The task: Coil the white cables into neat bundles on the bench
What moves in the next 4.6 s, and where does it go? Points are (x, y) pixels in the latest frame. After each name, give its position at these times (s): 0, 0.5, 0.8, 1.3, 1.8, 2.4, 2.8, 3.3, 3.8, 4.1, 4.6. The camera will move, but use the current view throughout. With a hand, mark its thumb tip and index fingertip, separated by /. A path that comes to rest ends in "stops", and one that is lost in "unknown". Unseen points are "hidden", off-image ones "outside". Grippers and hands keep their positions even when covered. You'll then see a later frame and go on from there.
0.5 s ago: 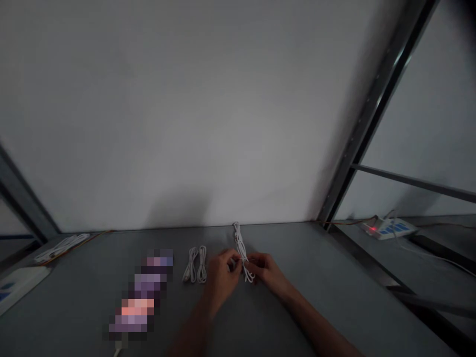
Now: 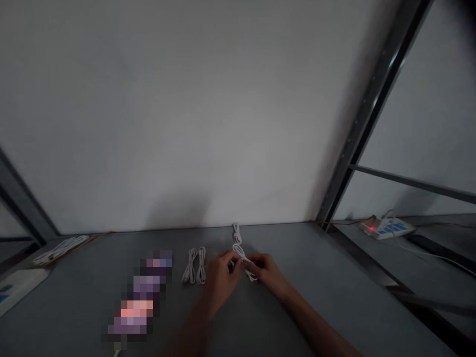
white cable bundle: (245, 261) (249, 278) (248, 286) (241, 274) (241, 272) (255, 261) (246, 266) (255, 259) (254, 261) (247, 259) (250, 263)
left hand: (240, 260)/(244, 265) (244, 263)/(247, 269) (240, 271)/(242, 276) (232, 263)/(234, 268) (230, 262)/(233, 266) (222, 256)/(223, 248) (244, 255)/(248, 262) (243, 265)/(246, 255) (249, 262)/(250, 269) (245, 256)/(245, 266) (248, 257)/(250, 266)
right hand: (243, 261)/(243, 270) (251, 273)/(254, 284) (252, 277)/(252, 285) (246, 271)/(243, 257) (238, 273)/(237, 254) (254, 258)/(258, 246) (244, 268)/(244, 251) (254, 261)/(257, 253) (256, 263)/(256, 253) (245, 259)/(249, 256) (243, 260)/(256, 269)

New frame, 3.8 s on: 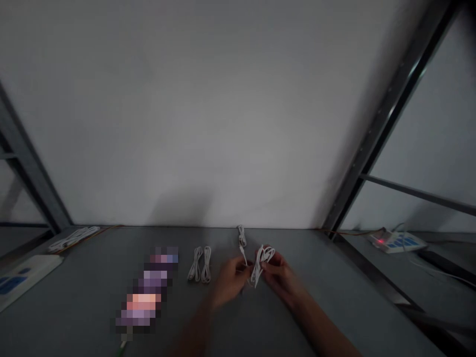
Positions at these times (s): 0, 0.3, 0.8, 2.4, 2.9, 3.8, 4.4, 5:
white cable bundle: (260, 263) (252, 260) (255, 264) (248, 261) (248, 259) stops
right hand: (262, 264)/(262, 255) (251, 260)/(254, 257) (248, 261)/(261, 271) (248, 268)/(249, 274) (249, 264)/(249, 275) (254, 261)/(247, 269) (251, 264)/(245, 272) (249, 266)/(245, 267)

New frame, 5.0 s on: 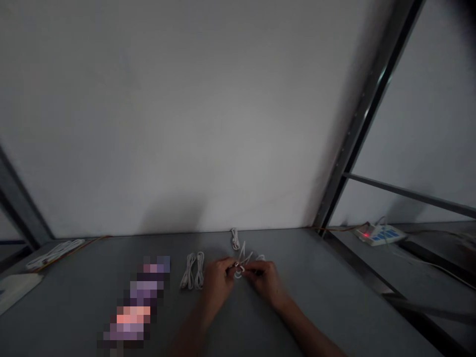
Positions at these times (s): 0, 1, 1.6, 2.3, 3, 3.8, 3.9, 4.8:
white cable bundle: (244, 261) (245, 266) (244, 270) (249, 273) (249, 263) (254, 255) (251, 258) hidden
left hand: (236, 265)/(241, 271) (233, 269)/(245, 271) (233, 269)/(248, 266) (240, 267)/(243, 272) (237, 276)/(243, 277) (239, 271)/(242, 273) (244, 264)/(245, 268) (257, 273)/(261, 290)
right hand: (243, 271)/(239, 271) (242, 268)/(242, 273) (245, 266)/(243, 274) (243, 263)/(247, 272) (249, 269)/(251, 251) (252, 265)/(253, 266) (247, 262)/(248, 268) (254, 258)/(253, 277)

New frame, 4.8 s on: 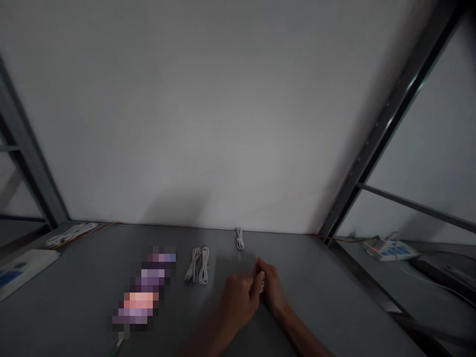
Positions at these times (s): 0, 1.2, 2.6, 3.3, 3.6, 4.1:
white cable bundle: hidden (214, 242) (253, 260) stops
left hand: (262, 274)/(264, 292) (208, 239)/(217, 251) (250, 258)/(252, 259) (244, 258)/(249, 250) (246, 260)/(250, 250) (244, 264)/(250, 254)
right hand: (259, 259)/(256, 277) (240, 267)/(242, 267) (246, 267)/(249, 272) (246, 262)/(243, 267) (246, 259)/(245, 269) (246, 257)/(250, 276)

